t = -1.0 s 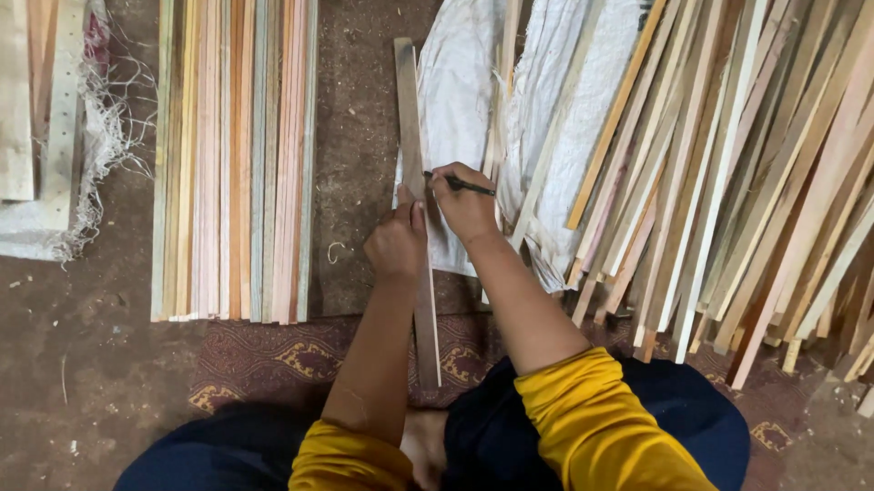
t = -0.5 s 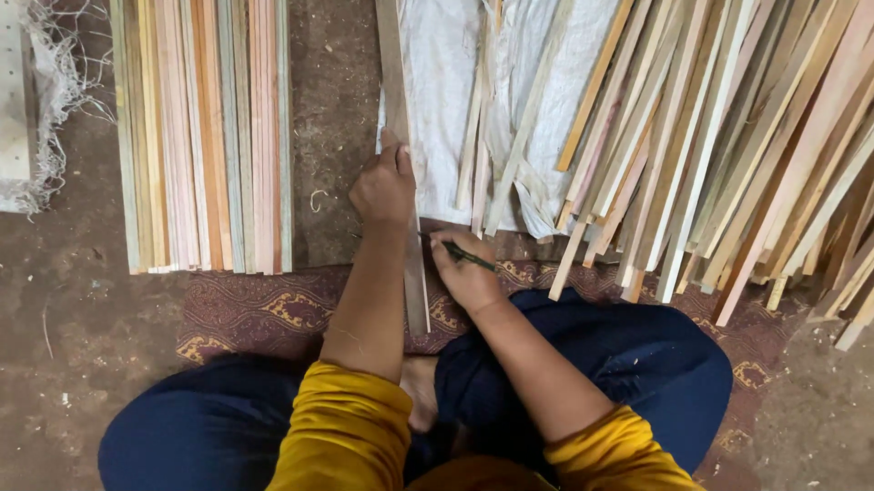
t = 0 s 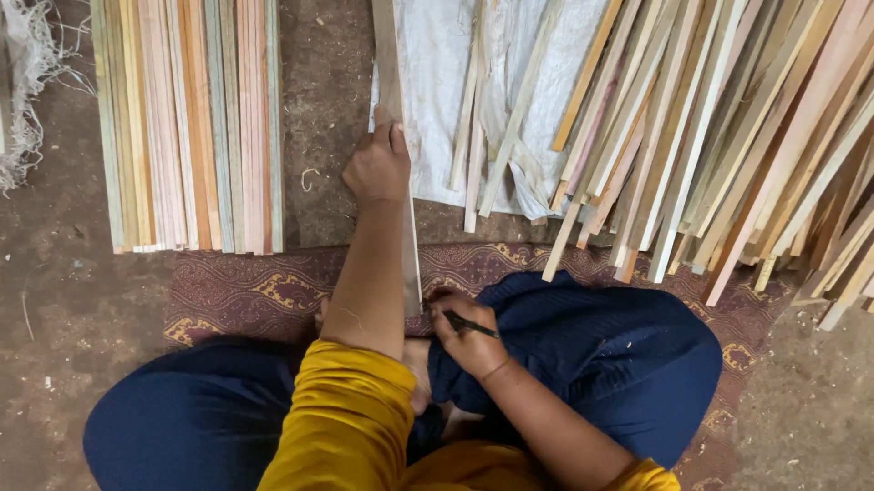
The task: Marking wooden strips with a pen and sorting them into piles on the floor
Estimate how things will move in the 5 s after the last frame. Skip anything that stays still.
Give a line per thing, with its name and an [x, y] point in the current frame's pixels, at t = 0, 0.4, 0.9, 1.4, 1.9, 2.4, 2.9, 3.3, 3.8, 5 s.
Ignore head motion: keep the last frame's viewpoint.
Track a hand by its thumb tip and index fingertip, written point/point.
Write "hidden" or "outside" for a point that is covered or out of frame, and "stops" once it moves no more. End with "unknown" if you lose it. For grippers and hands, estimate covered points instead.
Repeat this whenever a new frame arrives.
black pen: [466, 323] [491, 289] [491, 268] [479, 217] outside outside outside outside [419, 187] [432, 273]
flat dark brown template strip: [396, 136] [387, 132] [373, 130] [373, 130] [373, 130] [373, 130] [373, 130] [373, 130] [373, 130] [350, 162]
thin cream wooden strip: [408, 150] [408, 147] [408, 146] [419, 234] [154, 33] [74, 36] [77, 34] [75, 25] [67, 8] hidden
thin pale greenish wooden strip: [524, 89] [524, 89] [524, 89] [524, 89] [524, 89] [524, 89] [524, 89] [524, 89] [524, 89] [403, 164]
left hand: [399, 127]/[384, 113] [385, 129]/[376, 115] [436, 280]/[416, 268] [434, 380]/[414, 367] [234, 270]/[217, 258] [172, 223]/[161, 223] [167, 230]/[153, 227] [181, 209]/[137, 186] [147, 207]/[63, 164] [363, 249]/[355, 251]
right hand: [432, 311]/[429, 309] [462, 296]/[452, 314] [470, 280]/[457, 282] [450, 232]/[437, 239] [196, 29]/[212, 37] [142, 6]/[168, 12] [157, 21]/[161, 21] [161, 25]/[165, 28] [407, 207]/[424, 216] [421, 300]/[427, 301]

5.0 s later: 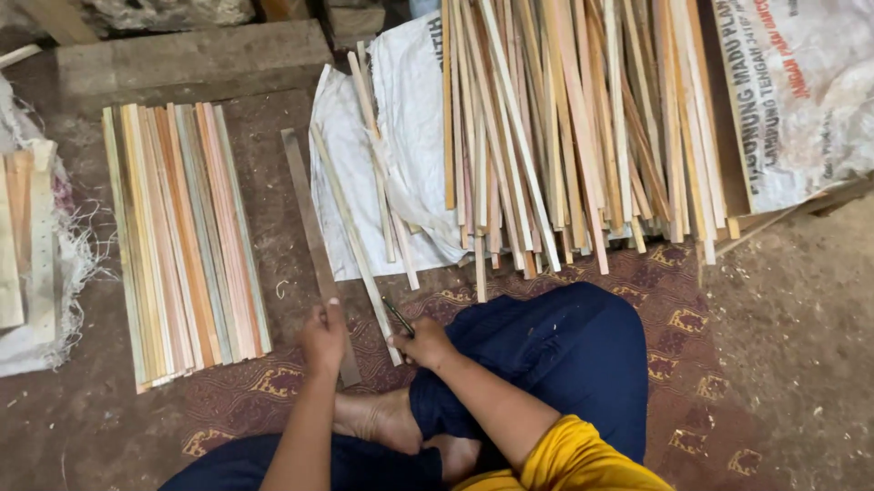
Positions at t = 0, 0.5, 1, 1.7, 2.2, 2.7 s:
black pen: [400, 319] [394, 336] [399, 332] [394, 334] [398, 338] [403, 343]
flat dark brown template strip: [318, 255] [334, 261] [346, 251] stops
left hand: [335, 307]/[333, 316] [343, 292]/[353, 297] [330, 214]/[329, 216] [332, 200]/[328, 199] [332, 205]/[324, 204] [332, 210]/[323, 209]
right hand: [396, 343]/[404, 346] [387, 365]/[386, 359] [388, 346]/[393, 347] [382, 347]/[385, 353] [388, 355]/[392, 353] [388, 372]/[397, 363]

